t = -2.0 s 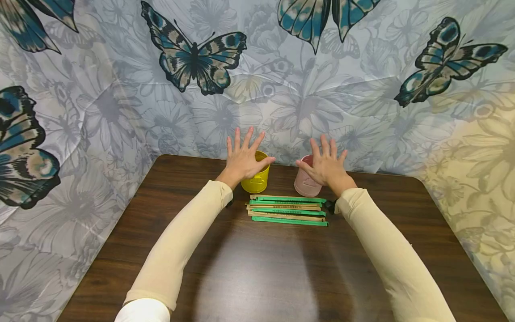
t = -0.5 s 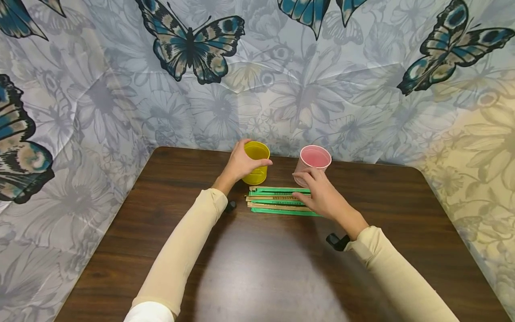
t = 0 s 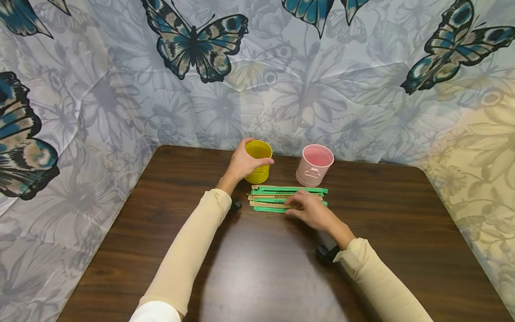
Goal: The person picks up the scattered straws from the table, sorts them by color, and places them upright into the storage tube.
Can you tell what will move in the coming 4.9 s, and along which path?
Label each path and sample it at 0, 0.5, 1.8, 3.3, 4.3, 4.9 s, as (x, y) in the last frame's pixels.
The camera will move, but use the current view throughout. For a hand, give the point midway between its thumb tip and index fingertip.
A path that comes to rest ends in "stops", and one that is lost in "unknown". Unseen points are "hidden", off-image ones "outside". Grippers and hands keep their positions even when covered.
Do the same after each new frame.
green wrapped straw: (289, 211) (291, 212) (292, 192) (244, 130) (240, 149) (241, 150)
right hand: (293, 210) (292, 213) (298, 194) (252, 134) (254, 154) (281, 186)

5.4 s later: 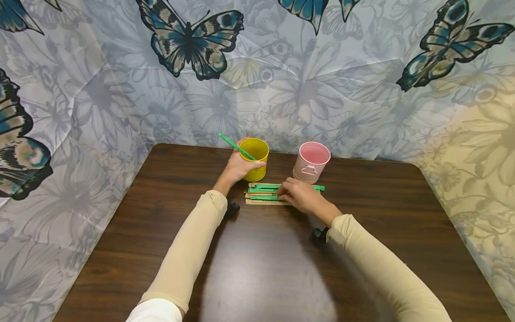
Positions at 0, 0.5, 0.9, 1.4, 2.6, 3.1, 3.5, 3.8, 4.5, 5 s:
green wrapped straw: (284, 199) (284, 199) (284, 200) (286, 191) (257, 136) (245, 135) (246, 144) (247, 144) (239, 146) (239, 146)
right hand: (286, 198) (288, 201) (289, 202) (290, 195) (264, 138) (251, 138) (254, 148) (257, 150) (276, 171) (285, 187)

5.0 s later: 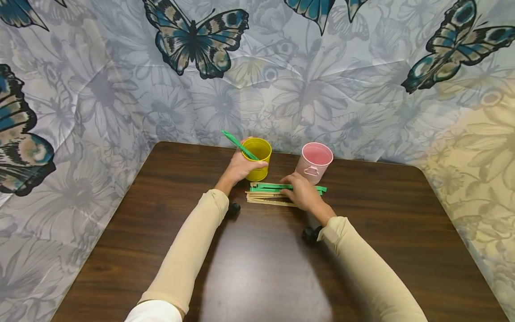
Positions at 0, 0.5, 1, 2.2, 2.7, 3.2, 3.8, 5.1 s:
green wrapped straw: (290, 187) (292, 190) (293, 193) (279, 144) (264, 116) (250, 132) (239, 152) (239, 152)
right hand: (287, 188) (290, 191) (290, 195) (284, 141) (270, 116) (254, 130) (257, 140) (295, 190)

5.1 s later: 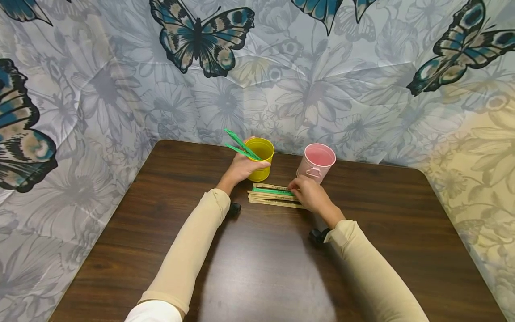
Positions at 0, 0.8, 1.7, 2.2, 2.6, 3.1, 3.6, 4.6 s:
green wrapped straw: (287, 192) (289, 195) (299, 177) (295, 150) (283, 126) (259, 128) (245, 147) (245, 147)
left hand: (271, 150) (270, 150) (270, 150) (269, 150) (270, 151) (274, 152) (275, 153) (248, 153)
right hand: (298, 191) (298, 195) (306, 178) (304, 155) (291, 134) (267, 134) (264, 142) (302, 185)

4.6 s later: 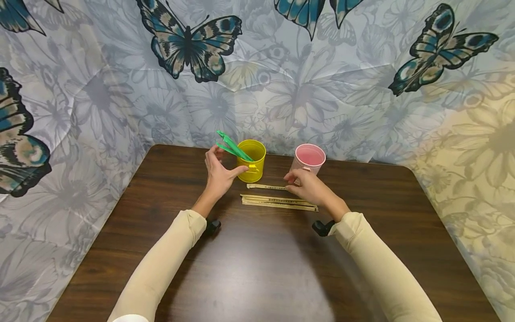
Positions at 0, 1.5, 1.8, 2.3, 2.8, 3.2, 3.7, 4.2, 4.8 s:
brown paper-wrapped straw: (279, 200) (279, 200) (293, 198) (293, 202) (316, 202) (338, 179) (342, 135) (337, 129) (331, 145)
left hand: (240, 155) (318, 154) stops
right hand: (292, 184) (298, 206) (299, 208) (307, 208) (336, 210) (342, 195) (337, 155) (329, 143) (332, 152)

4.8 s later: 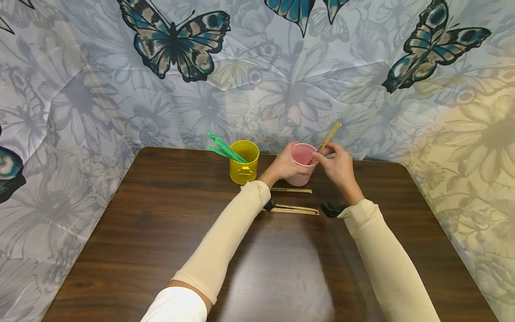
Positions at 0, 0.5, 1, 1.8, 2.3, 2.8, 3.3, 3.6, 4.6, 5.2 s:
brown paper-wrapped straw: (282, 206) (282, 206) (282, 206) (290, 206) (306, 191) (318, 186) (333, 172) (343, 146) (328, 147) (324, 144)
right hand: (326, 151) (319, 177) (301, 202) (305, 209) (322, 196) (342, 185) (362, 162) (367, 130) (343, 134) (322, 170)

